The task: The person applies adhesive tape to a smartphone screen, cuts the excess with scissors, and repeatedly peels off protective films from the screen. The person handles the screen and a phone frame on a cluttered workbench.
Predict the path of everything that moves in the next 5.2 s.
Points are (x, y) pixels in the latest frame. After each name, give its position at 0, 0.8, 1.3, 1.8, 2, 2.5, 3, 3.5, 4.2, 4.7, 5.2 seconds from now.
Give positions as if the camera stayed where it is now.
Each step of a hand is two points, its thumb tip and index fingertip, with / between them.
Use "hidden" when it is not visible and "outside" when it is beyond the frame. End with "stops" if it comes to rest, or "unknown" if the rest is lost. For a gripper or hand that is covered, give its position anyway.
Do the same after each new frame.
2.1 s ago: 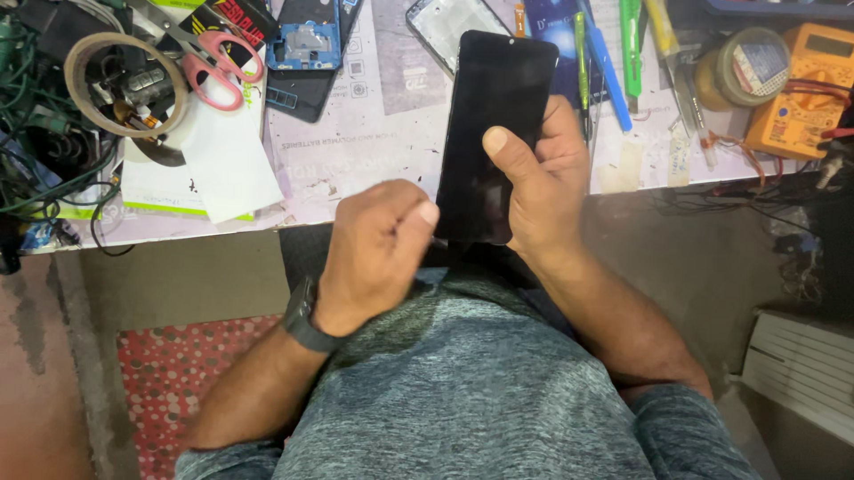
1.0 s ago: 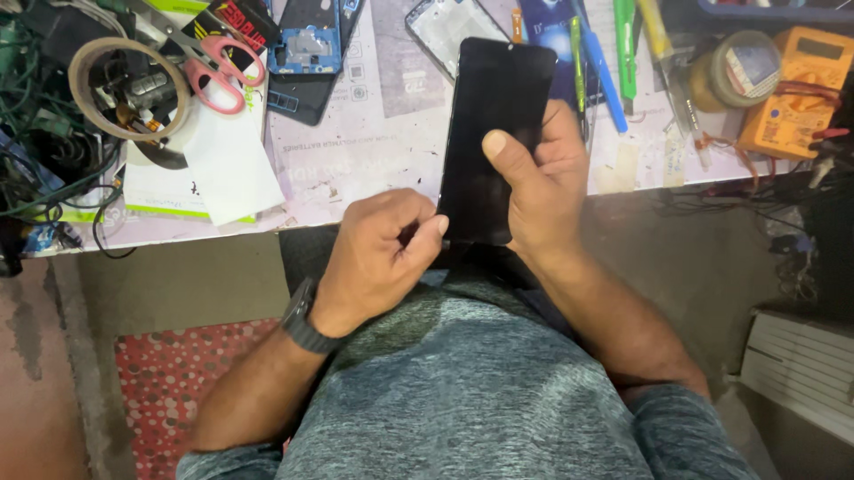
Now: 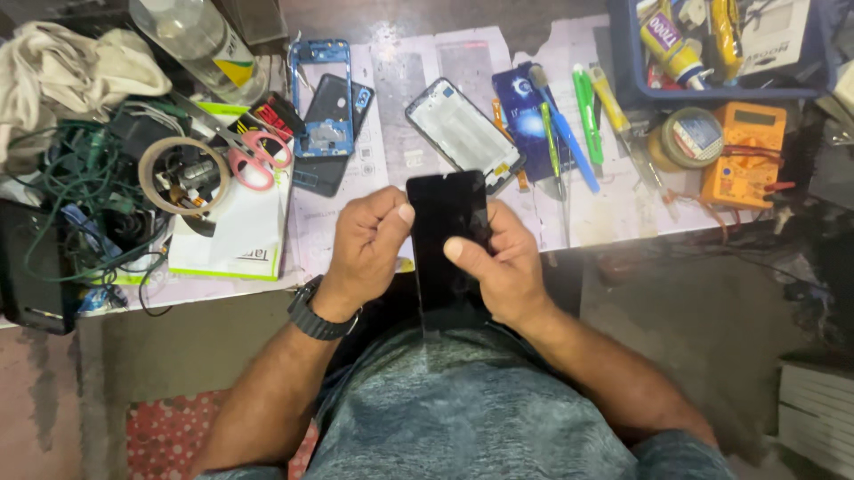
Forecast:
smartphone screen panel: (451, 251) (450, 252) (446, 255) (468, 268) (468, 257) (451, 264) (465, 277) (458, 272) (451, 269) stops
left hand: (408, 205)/(396, 232) (410, 218)/(401, 236) (407, 209)/(396, 236) (432, 226)/(430, 215) (427, 226)/(433, 222) (422, 234)/(428, 229) (426, 218)/(426, 210) (423, 216)/(416, 214) (420, 220)/(413, 214) (423, 225)/(413, 211) (414, 218)/(408, 212)
right hand: (451, 244)/(451, 218) (454, 250)/(451, 223) (452, 256)/(448, 226) (452, 249)/(427, 276) (458, 248)/(420, 282) (469, 249)/(466, 245) (468, 246)/(463, 246) (460, 249)/(459, 250) (455, 250)/(453, 247) stops

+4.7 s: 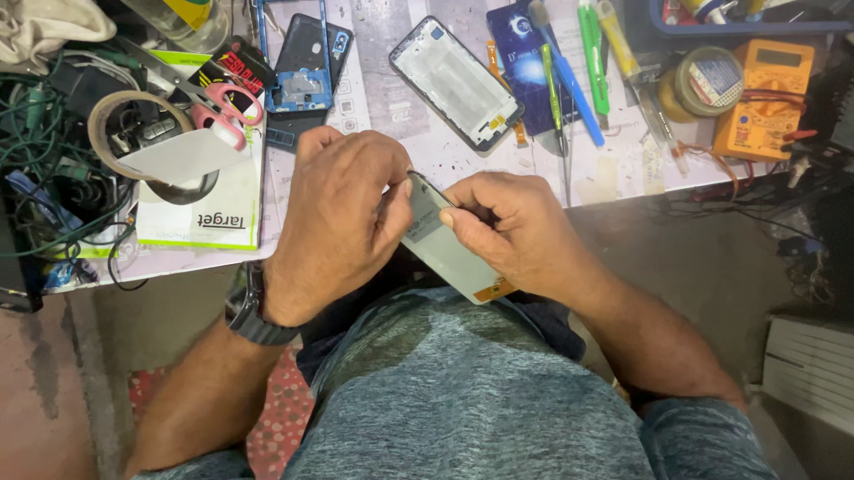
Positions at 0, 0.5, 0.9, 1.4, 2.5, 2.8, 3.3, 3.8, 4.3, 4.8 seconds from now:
smartphone screen panel: (444, 240) (444, 237) (448, 236) (445, 237) (403, 191) (397, 187) (371, 167) (354, 143) (62, 174) (153, 137)
pink-handled scissors: (196, 96) (196, 96) (196, 96) (196, 96) (196, 96) (196, 96) (196, 96) (196, 96) (196, 96) (274, 87)
left hand: (411, 187)/(398, 172) (400, 179)/(394, 172) (369, 152)/(377, 161) (417, 187)/(417, 189) (361, 136)/(356, 145) (350, 130)/(343, 141) (286, 103)/(292, 111) (349, 160)/(350, 155) (102, 226)/(67, 194) (183, 164)/(148, 139)
right hand: (446, 216)/(447, 210) (448, 215)/(443, 207) (453, 212)/(450, 208) (434, 196)/(446, 205) (451, 211)/(455, 208) (455, 220)/(451, 215) (453, 210)/(454, 201) (424, 213)/(405, 206) (320, 114)/(310, 106) (242, 167)/(230, 120)

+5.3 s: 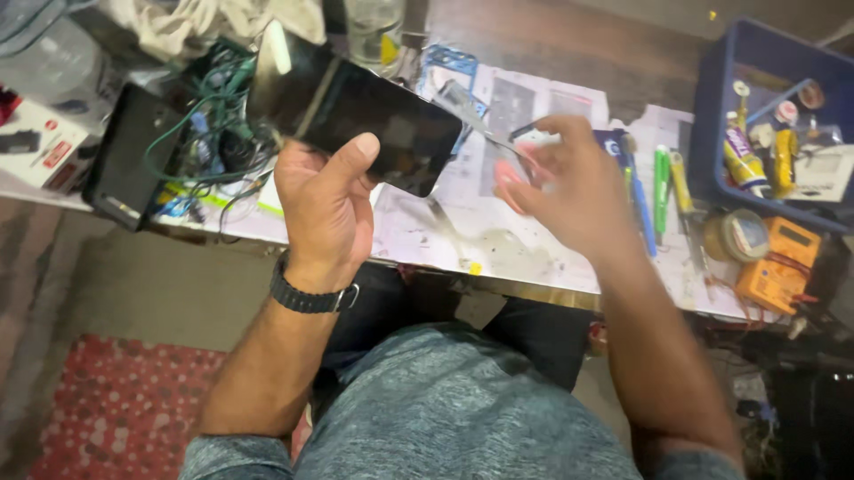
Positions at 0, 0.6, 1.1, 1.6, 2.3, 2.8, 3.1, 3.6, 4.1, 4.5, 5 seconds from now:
smartphone screen panel: (355, 112) (489, 98) (500, 113) (521, 118) (523, 126) (520, 123) (499, 120) (524, 155) (553, 184) (532, 173) (529, 176)
pink-handled scissors: (496, 141) (548, 254) (550, 243) (570, 217) (562, 223) (536, 229) (593, 232) (627, 195) (638, 213) stops
left hand: (369, 140)/(349, 108) (512, 131)/(496, 75) (521, 147)/(504, 101) (545, 147)/(531, 109) (542, 161)/(527, 114) (537, 161)/(522, 104) (512, 150)/(504, 101) (523, 173)/(527, 147) (542, 196)/(546, 170) (547, 199)/(546, 170) (546, 200)/(541, 175)
right hand: (508, 180)/(538, 144) (518, 295)/(514, 248) (524, 271)/(527, 233) (541, 267)/(535, 209) (540, 276)/(536, 217) (516, 274)/(519, 234) (577, 257)/(595, 227) (614, 231)/(615, 222) (591, 249)/(587, 256) (586, 231)/(565, 246) (589, 229)/(565, 243)

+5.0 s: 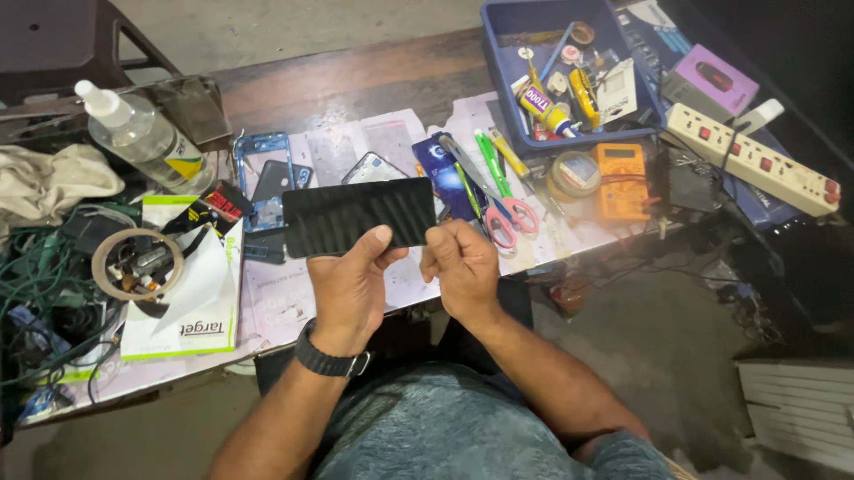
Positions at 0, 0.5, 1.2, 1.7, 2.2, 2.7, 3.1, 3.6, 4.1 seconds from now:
smartphone screen panel: (359, 217) (364, 231) (401, 247) (319, 242) (333, 236) (334, 225) (344, 236) (348, 239) (333, 233)
pink-handled scissors: (491, 195) (491, 195) (491, 195) (491, 191) (525, 177) (421, 268) (429, 267) (430, 270) (452, 289)
left hand: (381, 231)/(368, 212) (390, 256)/(381, 242) (291, 258)/(348, 237) (357, 252)/(338, 221) (360, 242)/(345, 208) (359, 237)/(345, 199) (371, 247)/(359, 208) (371, 250)/(357, 210) (353, 255)/(343, 214)
right hand: (436, 233)/(432, 252) (439, 232)/(458, 233) (455, 233)/(463, 221) (491, 217)/(495, 208) (525, 198)/(548, 186) (417, 325)/(424, 270) (417, 313)/(429, 269) (420, 311)/(432, 279) (448, 348)/(465, 282)

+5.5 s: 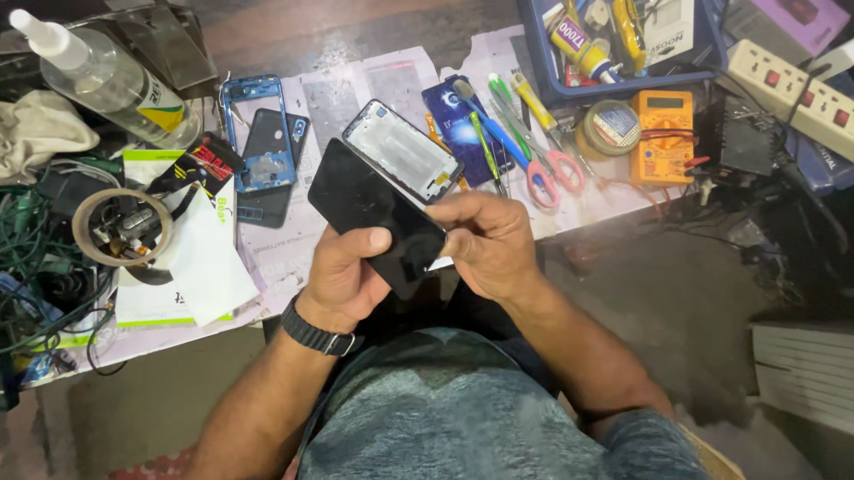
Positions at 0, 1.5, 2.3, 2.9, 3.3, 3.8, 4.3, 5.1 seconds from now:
smartphone screen panel: (378, 217) (368, 222) (386, 233) (420, 265) (414, 263) (412, 233) (399, 219) (346, 190)
left hand: (383, 235)/(403, 198) (398, 251)/(383, 200) (416, 266)/(416, 232) (436, 299)/(444, 272) (428, 293)/(439, 262) (402, 248)/(417, 247) (364, 203)/(355, 234) (328, 203)/(333, 214)
right hand: (450, 245)/(435, 215) (471, 237)/(459, 242) (447, 242)/(455, 251) (430, 210)/(442, 227) (425, 216)/(434, 229) (443, 225)/(446, 235) (433, 210)/(439, 224) (533, 182)/(551, 148)

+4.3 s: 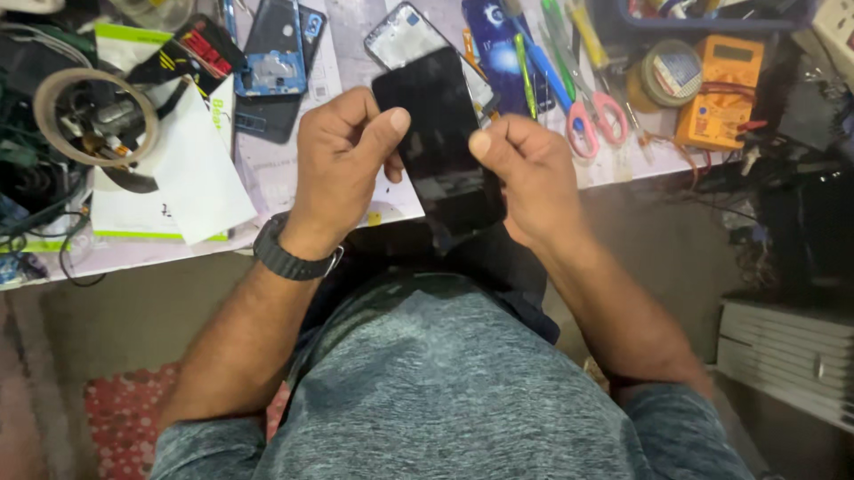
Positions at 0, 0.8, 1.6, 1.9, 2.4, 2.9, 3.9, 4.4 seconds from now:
smartphone screen panel: (439, 144) (377, 100) (372, 64) (413, 110) (461, 100) (456, 142) (454, 166) (454, 182)
pink-handled scissors: (583, 93) (600, 85) (149, 116) (93, 49) stops
left hand: (402, 119)/(385, 156) (354, 113)/(358, 129) (376, 116)/(370, 78) (381, 102)/(384, 109) (391, 112)/(395, 112) (405, 131)/(394, 120) (417, 136)/(420, 139) (416, 137)/(417, 145)
right hand: (479, 139)/(483, 156) (593, 121)/(623, 81) (191, 189)/(147, 105) (251, 56)/outside (526, 22)/(525, 13) (480, 136)/(490, 128) (474, 108)/(480, 135) (471, 123)/(473, 135)

